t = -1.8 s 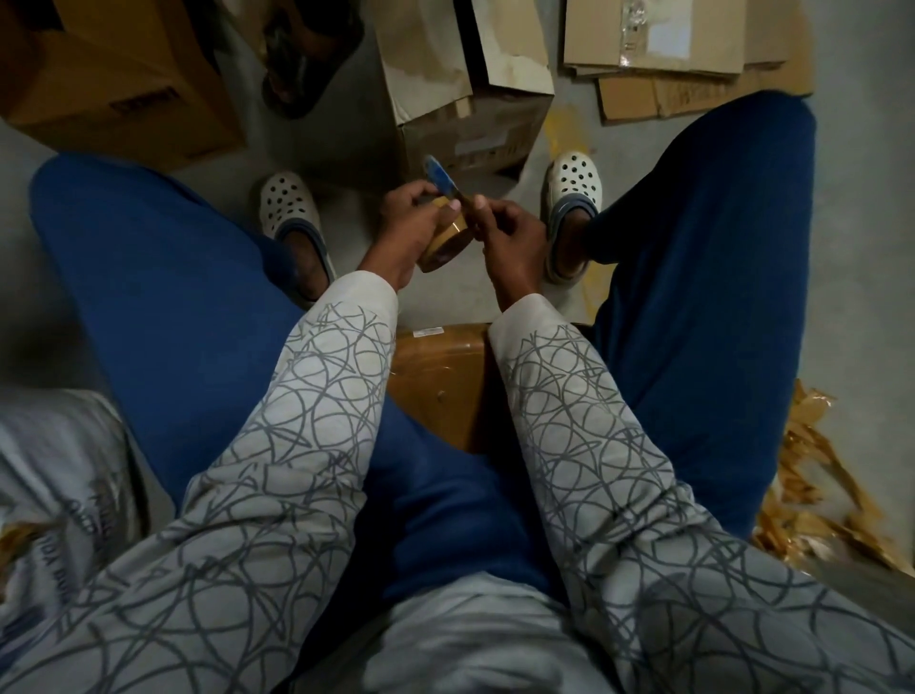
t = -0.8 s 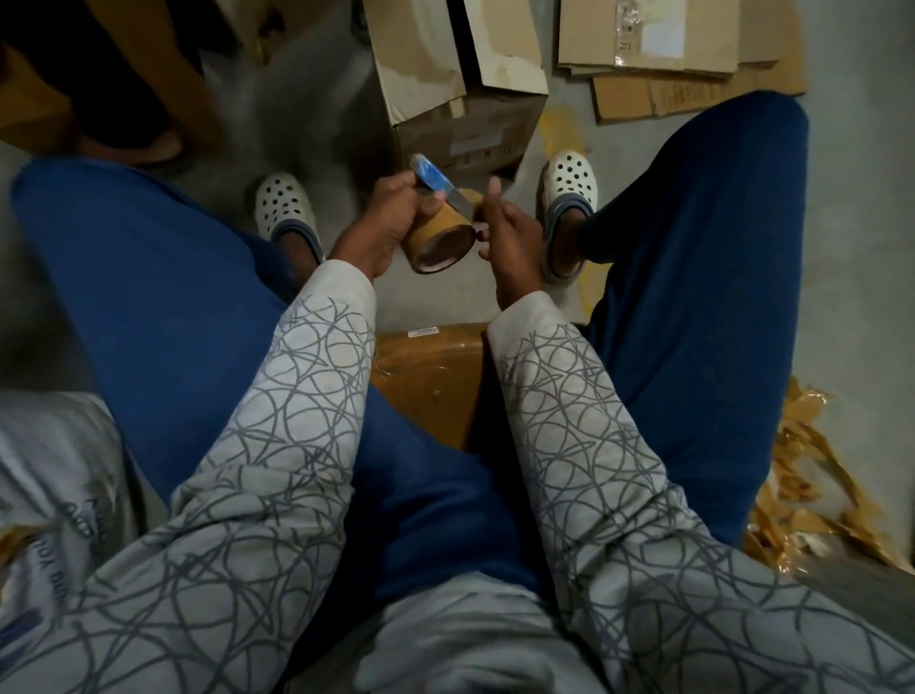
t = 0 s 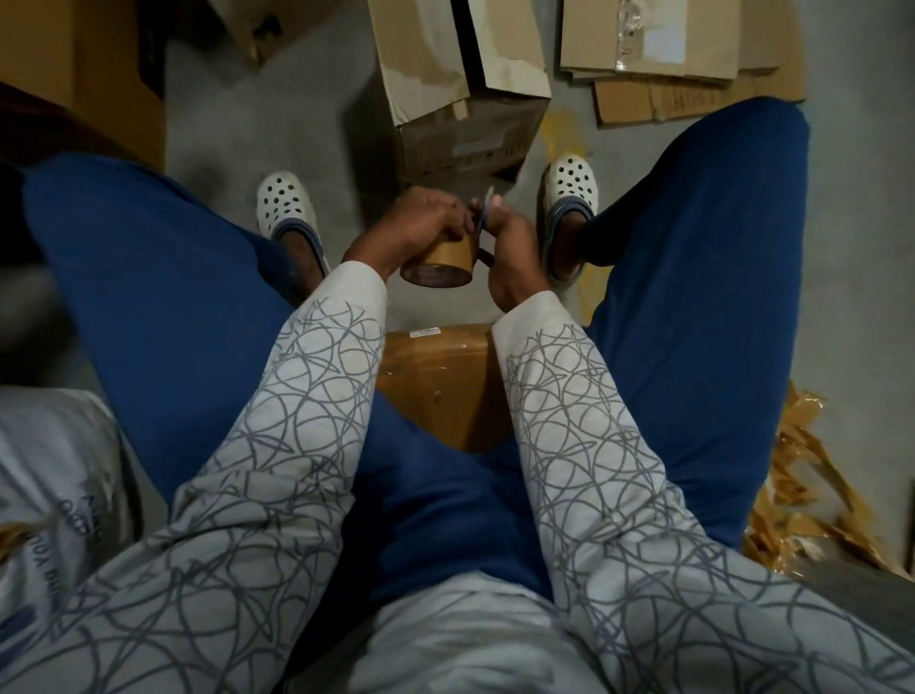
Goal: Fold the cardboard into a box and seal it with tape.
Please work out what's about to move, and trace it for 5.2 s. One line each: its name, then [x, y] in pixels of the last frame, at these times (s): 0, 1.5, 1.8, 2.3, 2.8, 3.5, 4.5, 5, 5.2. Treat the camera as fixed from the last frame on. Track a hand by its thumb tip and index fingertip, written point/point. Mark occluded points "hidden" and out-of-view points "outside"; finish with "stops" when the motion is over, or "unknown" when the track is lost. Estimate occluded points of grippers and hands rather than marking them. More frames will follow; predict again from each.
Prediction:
brown packing tape roll: [440, 258] [431, 234] [435, 218] [462, 179] [437, 180] [446, 86] [468, 143] [473, 110] [469, 91]
small blade with blue grip: [485, 212] [468, 274] stops
small cardboard box with torn patches: [462, 86] [462, 86] [462, 86] [462, 86] [462, 86] [462, 86] outside outside outside
left hand: [462, 229]/[477, 227] [426, 192]/[424, 189] [421, 194]/[426, 185] [422, 169]/[433, 186] [399, 202]/[398, 180] [423, 81]/[397, 23] [453, 88]/[445, 92] [470, 64]/[456, 60] [473, 50]/[460, 50]
right hand: [489, 206]/[466, 207] [499, 215]/[493, 215] [442, 220]/[449, 220] [462, 228]/[464, 215] [441, 238]/[453, 223] [451, 126]/[461, 42] [444, 99]/[474, 87] [457, 85]/[470, 95] [449, 77]/[481, 84]

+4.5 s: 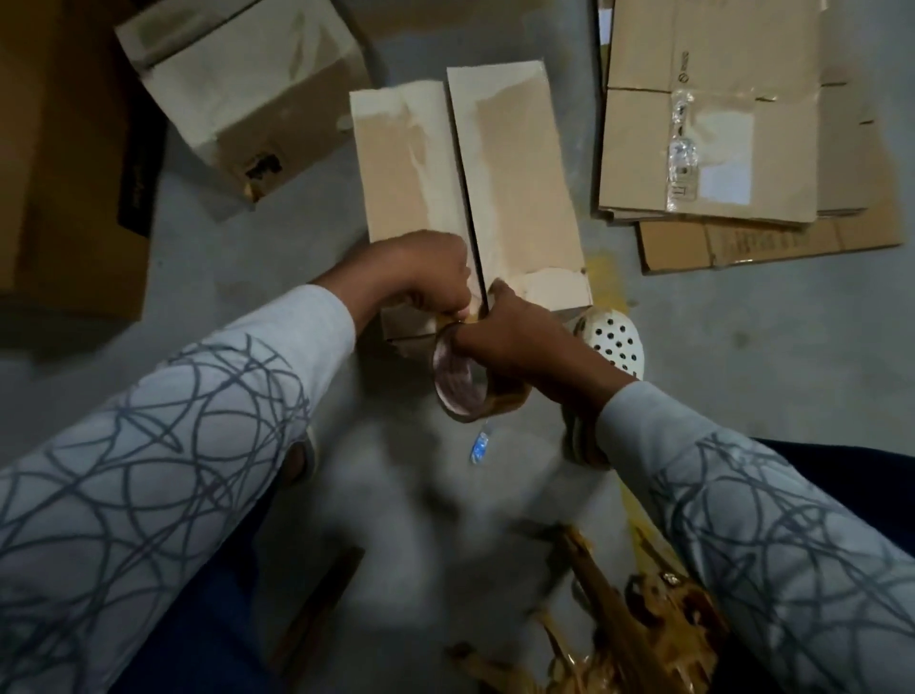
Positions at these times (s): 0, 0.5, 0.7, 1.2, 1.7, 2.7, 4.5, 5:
brown packing tape roll: [479, 375] [486, 334] [482, 311] [474, 289] [477, 242] [449, 144] [480, 342] [494, 351]
small cardboard box with torn patches: [469, 208] [470, 203] [470, 202] [471, 201] [499, 214] stops
left hand: [461, 308]/[451, 308] [485, 278]/[467, 266] [490, 254]/[473, 249] [475, 197]/[463, 194] [465, 122]/[454, 116] [447, 79]/[441, 73] [512, 199]/[490, 139] [532, 382]/[511, 338]
right hand: [446, 331]/[491, 293] [465, 312]/[485, 307] [455, 305]/[500, 293] [433, 262]/[490, 264] [452, 220]/[488, 172] [442, 142]/[444, 150] [472, 342]/[506, 262] unknown

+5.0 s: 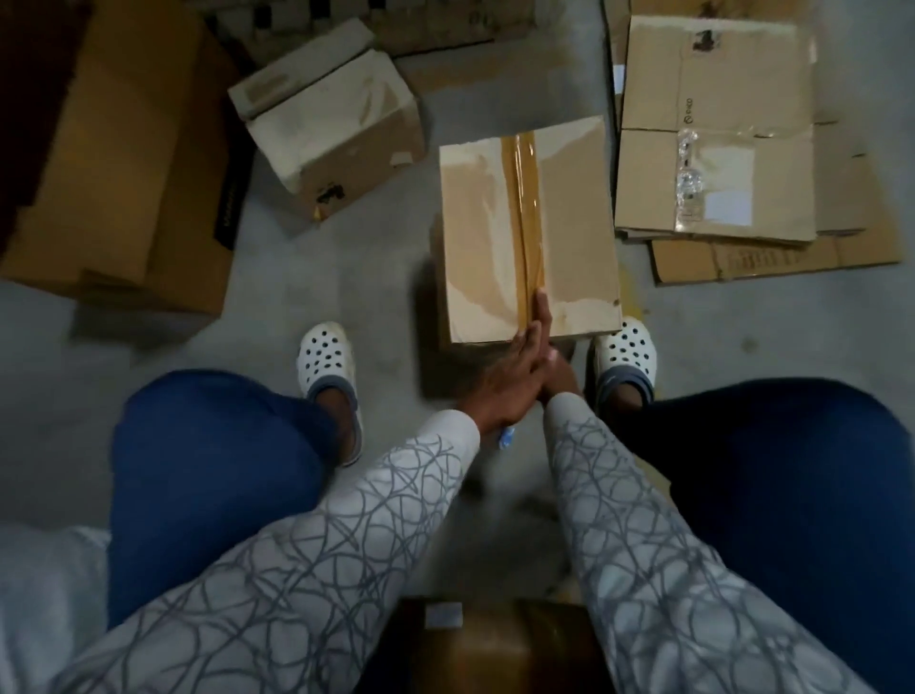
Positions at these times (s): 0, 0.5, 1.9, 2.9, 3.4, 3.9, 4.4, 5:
brown packing tape roll: [522, 334] [533, 343] [533, 343] [533, 343] [537, 345] [534, 356] [534, 365] [505, 401]
small blade with blue grip: [508, 435] [508, 435] [513, 425] [554, 415] [562, 323] [552, 305] [545, 325] [562, 340]
left hand: [554, 354]/[537, 323] [504, 408]/[506, 431] [492, 378]/[488, 364] [545, 403]/[546, 395] [542, 333]/[523, 331] [536, 338]/[539, 351] [538, 342]/[541, 355] [499, 373]/[499, 385]

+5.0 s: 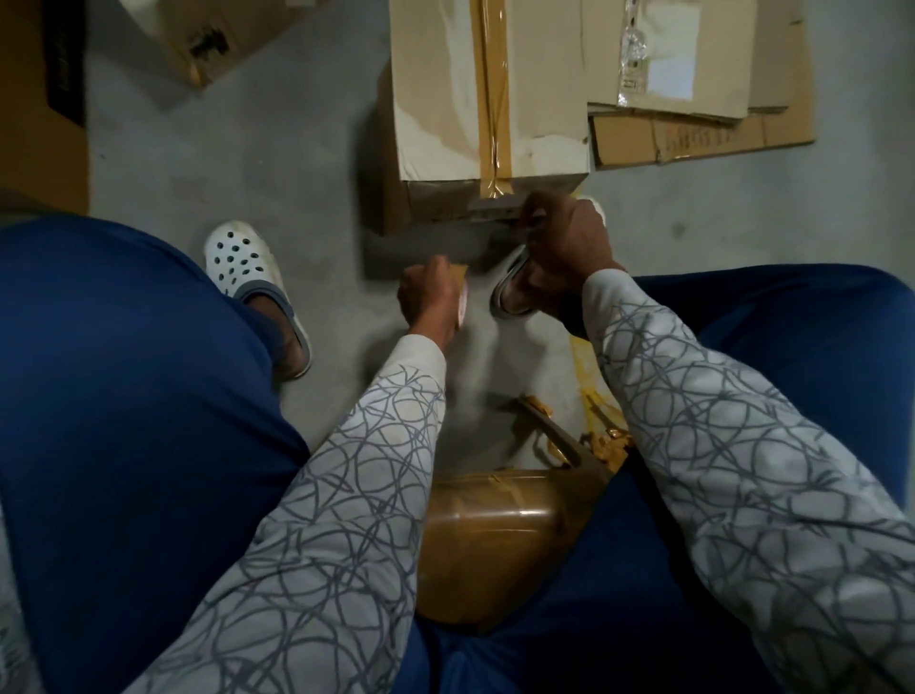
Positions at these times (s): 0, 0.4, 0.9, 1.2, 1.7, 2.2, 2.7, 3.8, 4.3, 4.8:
brown packing tape roll: [450, 293] [465, 259] [460, 276] [456, 250] [488, 334] [489, 344] [483, 357] [367, 312] [371, 258] [444, 250]
small blade with blue grip: [509, 219] [494, 132] [476, 153] [511, 170] hidden hidden hidden [467, 256] [461, 310] [461, 310]
small cardboard box with torn patches: [489, 94] [489, 94] [489, 94] [489, 94] [489, 94] [489, 94] [489, 94] [489, 94] [489, 94] [492, 68]
left hand: [443, 261]/[443, 276] [451, 217]/[431, 210] [450, 235]/[427, 228] [454, 262]/[426, 214] [484, 366]/[447, 272] [482, 375]/[479, 346] [450, 381]/[467, 377] [348, 290]/[366, 285] [368, 233]/[369, 176] [413, 213]/[424, 187]
right hand: [533, 228]/[530, 216] [501, 174]/[499, 158] [490, 172]/[494, 169] [507, 180]/[514, 188] [498, 382]/[496, 351] [498, 395]/[505, 365] [487, 396]/[494, 387] [474, 336]/[473, 311] [477, 264]/[497, 249] [539, 150]/[578, 155]

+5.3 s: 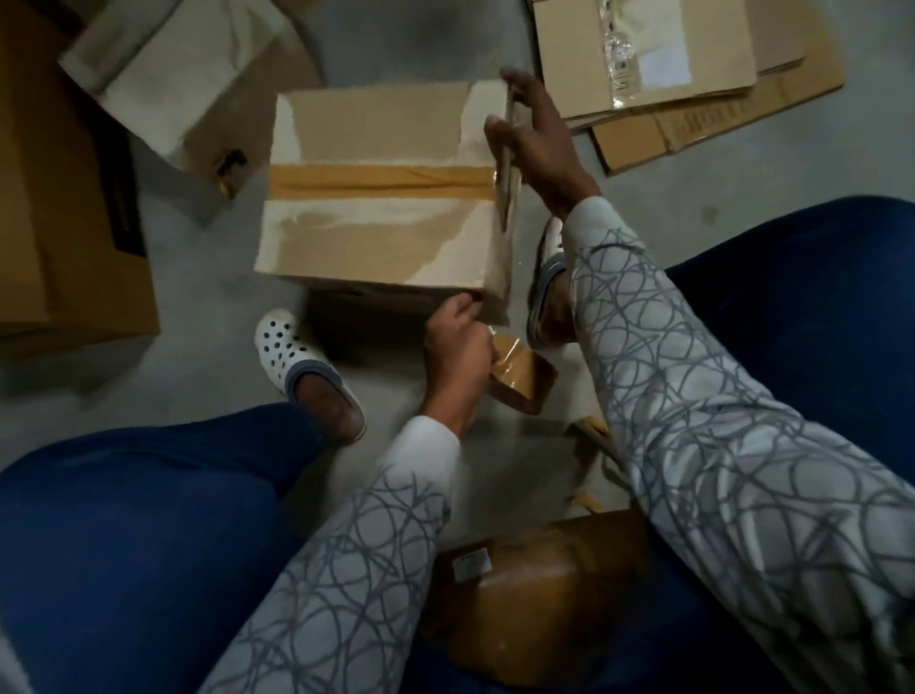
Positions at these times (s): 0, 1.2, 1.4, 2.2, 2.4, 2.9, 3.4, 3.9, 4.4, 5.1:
brown packing tape roll: [519, 372] [373, 320] [381, 378] [508, 365] [519, 289] [495, 178] [492, 181] [482, 171] [487, 171] [512, 255]
small cardboard box with torn patches: [389, 197] [408, 194] [360, 222] [367, 237] stops
left hand: [476, 325]/[481, 296] [322, 264]/[305, 267] [319, 325]/[307, 330] [488, 348]/[475, 270] [473, 268]/[449, 231] [457, 129]/[445, 117] [429, 77]/[423, 63] [426, 80]/[417, 77] [414, 90]/[408, 105] [412, 90]/[408, 130]
right hand: [484, 129]/[502, 87] [485, 284]/[515, 233] [460, 273]/[479, 209] [489, 366]/[502, 338] [497, 270]/[516, 283] [475, 141]/[490, 180] [469, 146]/[503, 130] [464, 134]/[486, 127] [466, 133]/[488, 128] [500, 213]/[517, 213]

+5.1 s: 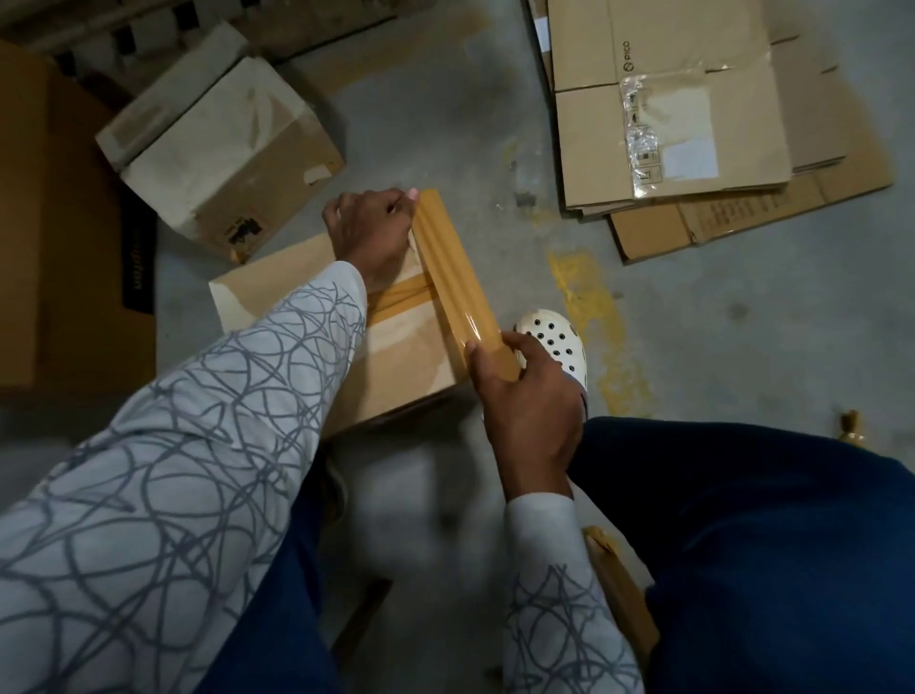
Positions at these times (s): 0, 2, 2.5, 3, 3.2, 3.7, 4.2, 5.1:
brown packing tape roll: [497, 372] [500, 410] [500, 410] [500, 410] [500, 410] [505, 431] [506, 470] [508, 497]
small blade with blue grip: [494, 436] [494, 436] [493, 432] [483, 443] [471, 477] [537, 430] [502, 430] [526, 444]
left hand: [409, 188]/[405, 223] [475, 466]/[478, 455] [475, 453]/[482, 450] [466, 468]/[465, 461] [440, 451]/[447, 438] [495, 446]/[494, 439] [491, 477]/[503, 489] [500, 504]/[510, 516]

